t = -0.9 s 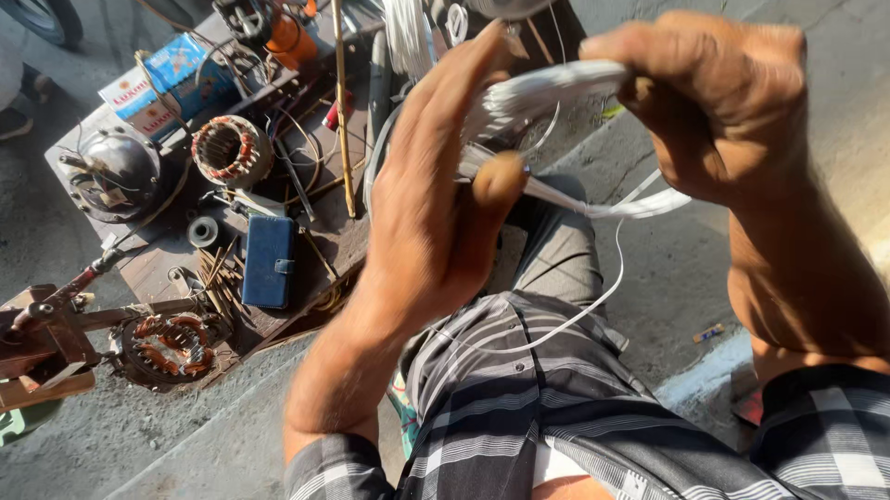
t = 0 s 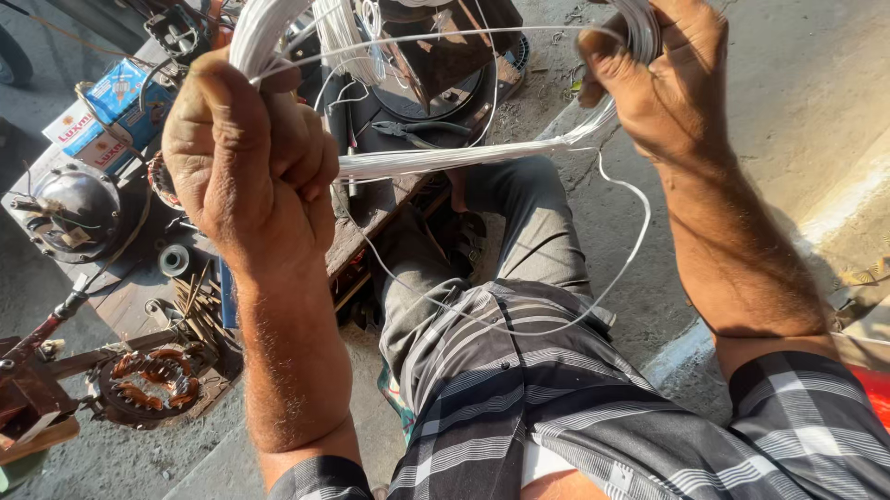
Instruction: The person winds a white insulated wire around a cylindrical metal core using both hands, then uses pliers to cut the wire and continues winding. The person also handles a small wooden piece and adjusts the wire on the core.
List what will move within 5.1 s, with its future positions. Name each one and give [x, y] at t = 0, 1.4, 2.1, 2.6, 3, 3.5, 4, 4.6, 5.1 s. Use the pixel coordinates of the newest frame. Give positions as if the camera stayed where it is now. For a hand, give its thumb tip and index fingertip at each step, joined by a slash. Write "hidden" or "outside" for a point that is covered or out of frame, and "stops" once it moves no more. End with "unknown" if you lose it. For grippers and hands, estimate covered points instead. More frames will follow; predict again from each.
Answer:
coil of white insulated wire: [445, 158] [463, 33] [487, 28] [503, 41] [492, 37] [529, 233] [545, 145] [602, 120] [579, 129]
left hand: [212, 91]/[295, 96] [365, 109]/[352, 138] [297, 128]/[326, 152] [273, 145]/[315, 173] [293, 148]/[327, 187] [498, 96]/[500, 119] [505, 156]/[518, 168] [487, 250]/[460, 209] [253, 177]/[252, 170]
right hand: [594, 51]/[592, 8] [609, 140]/[630, 42] [620, 156]/[631, 112] [637, 153]/[660, 115] [648, 139]/[646, 125] [515, 92]/[503, 50] [573, 141]/[566, 101] [660, 153]/[650, 135] [673, 157]/[660, 140]

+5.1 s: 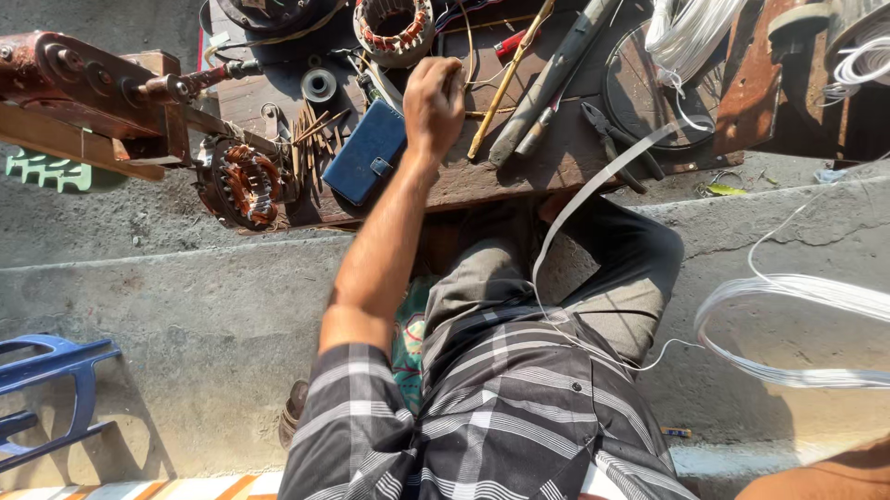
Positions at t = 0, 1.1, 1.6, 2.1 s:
coil of white insulated wire: [807, 290] [795, 308] [791, 311] [784, 317]
short thin piece of tie wire: hidden [467, 115] [482, 122] [480, 97]
left hand: [458, 71]/[461, 65] [461, 97]/[472, 75] [449, 82]/[455, 70] [470, 55]/[473, 46]
right hand: [888, 389]/[881, 363] outside outside/[886, 369] outside/[889, 368]

